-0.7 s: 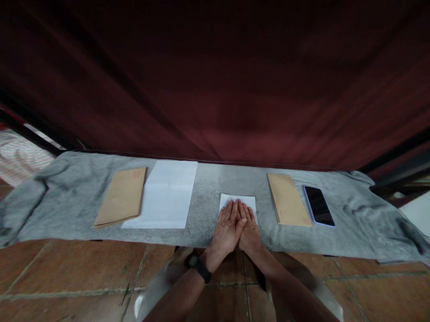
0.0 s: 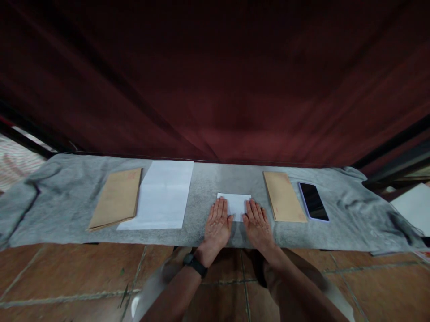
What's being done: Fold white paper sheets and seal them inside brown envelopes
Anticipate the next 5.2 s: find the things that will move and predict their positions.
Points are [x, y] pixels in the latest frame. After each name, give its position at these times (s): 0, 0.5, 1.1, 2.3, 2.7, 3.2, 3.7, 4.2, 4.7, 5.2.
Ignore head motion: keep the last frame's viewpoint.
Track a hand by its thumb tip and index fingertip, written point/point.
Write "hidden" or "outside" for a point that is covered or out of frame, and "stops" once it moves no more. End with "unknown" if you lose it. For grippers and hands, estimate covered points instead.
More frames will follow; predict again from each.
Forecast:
folded white paper: [234, 207] [235, 207] [234, 207] [235, 207] [238, 195] [229, 207] [228, 205] [227, 209] stops
left hand: [229, 217]/[227, 201] [229, 215]/[226, 200] [224, 210]/[221, 196] [220, 208]/[218, 195] [215, 194]/[213, 190] [217, 203]/[220, 199] [228, 211]/[233, 202] [241, 234]/[242, 216] [231, 231]/[231, 212] [220, 227]/[216, 209]
right hand: [246, 217]/[247, 202] [243, 215]/[243, 200] [237, 214]/[238, 200] [228, 221]/[225, 209] [242, 204]/[236, 196] [242, 207]/[241, 207] unknown

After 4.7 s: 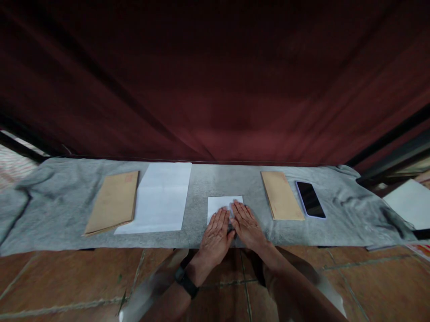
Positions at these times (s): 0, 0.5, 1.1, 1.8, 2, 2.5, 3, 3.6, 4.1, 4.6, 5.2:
folded white paper: [226, 210] [225, 210] [226, 210] [226, 209] [226, 209] [226, 210] [225, 210] [225, 210] [226, 209] [226, 209] [228, 200]
left hand: [231, 231]/[230, 212] [220, 227]/[215, 210] [232, 219]/[234, 204] [225, 218]/[223, 203] [219, 217]/[218, 203] [241, 234]/[243, 218] [247, 242]/[246, 225] [245, 250]/[244, 228] [227, 243]/[220, 223] [235, 230]/[232, 215] [233, 211]/[233, 199]
right hand: [233, 220]/[231, 205] [237, 218]/[239, 202] [234, 213]/[232, 201] [237, 211]/[238, 197] [242, 209]/[242, 197] [243, 207]/[243, 194] [237, 215]/[232, 204] [236, 206]/[234, 194] [237, 205]/[237, 194] [244, 203]/[242, 201] [245, 198]/[241, 198]

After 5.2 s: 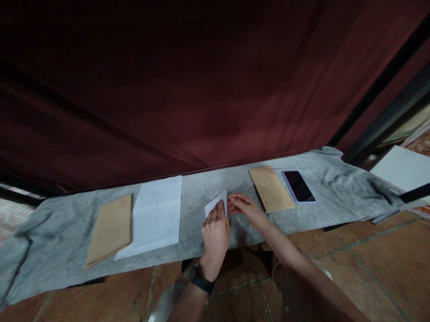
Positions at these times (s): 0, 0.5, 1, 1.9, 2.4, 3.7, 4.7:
folded white paper: [216, 205] [220, 208] [225, 215] stops
left hand: [222, 215]/[221, 202] [210, 213]/[207, 211] [215, 225]/[209, 216] [226, 221]/[217, 209] [215, 220]/[212, 209] [232, 225]/[223, 210] [222, 226]/[218, 211]
right hand: [231, 199]/[228, 200] [232, 205]/[230, 204] [239, 206]/[237, 195] [230, 221]/[225, 208] [241, 210]/[241, 203] [231, 223]/[227, 209] [239, 221]/[236, 207]

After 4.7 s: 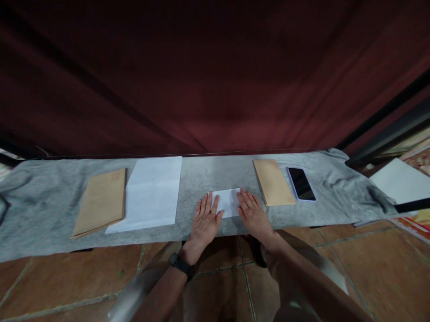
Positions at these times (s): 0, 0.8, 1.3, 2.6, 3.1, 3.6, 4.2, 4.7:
left hand: [221, 212]/[218, 197] [215, 218]/[216, 203] [224, 220]/[228, 210] [203, 197]/[206, 199] [210, 193]/[211, 196] [208, 196]/[207, 189] [229, 214]/[221, 198] [217, 215]/[211, 199]
right hand: [239, 210]/[237, 196] [243, 228]/[239, 210] [240, 218]/[233, 207] [249, 190]/[246, 191] [235, 198]/[228, 192] [221, 212]/[217, 199] [226, 211]/[222, 197] [231, 206]/[233, 192]

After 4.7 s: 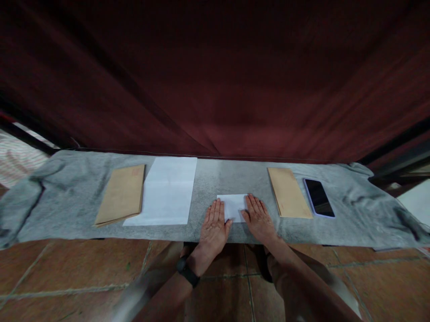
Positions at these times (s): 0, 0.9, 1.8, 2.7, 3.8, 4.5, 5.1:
folded white paper: [234, 208] [234, 208] [236, 209] [236, 208] [240, 194] [237, 206] [236, 207]
left hand: [230, 220]/[224, 203] [228, 229]/[221, 209] [242, 242]/[234, 216] [224, 214]/[224, 202] [222, 205]/[227, 206] [218, 218]/[227, 217] [240, 213]/[235, 197]
right hand: [244, 212]/[246, 197] [237, 217]/[236, 202] [239, 215]/[236, 202] [249, 208]/[251, 196] [260, 198]/[255, 197] [240, 211]/[231, 204] [236, 216]/[230, 199]

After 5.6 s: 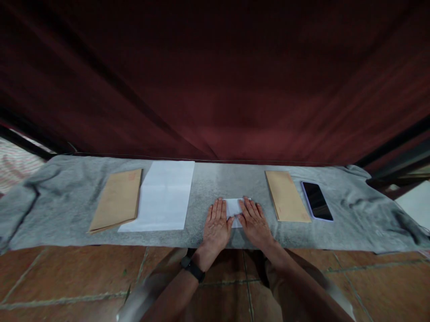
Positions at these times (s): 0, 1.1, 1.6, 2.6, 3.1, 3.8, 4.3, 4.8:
left hand: [230, 218]/[225, 203] [225, 220]/[225, 205] [229, 221]/[226, 207] [227, 226]/[233, 215] [225, 226]/[233, 215] [234, 239]/[238, 224] [226, 247]/[223, 228] [230, 219]/[232, 206]
right hand: [241, 217]/[240, 202] [231, 221]/[227, 207] [239, 218]/[235, 205] [239, 220]/[235, 208] [248, 220]/[244, 208] [239, 238]/[234, 221] [251, 244]/[250, 225] [243, 217]/[236, 205]

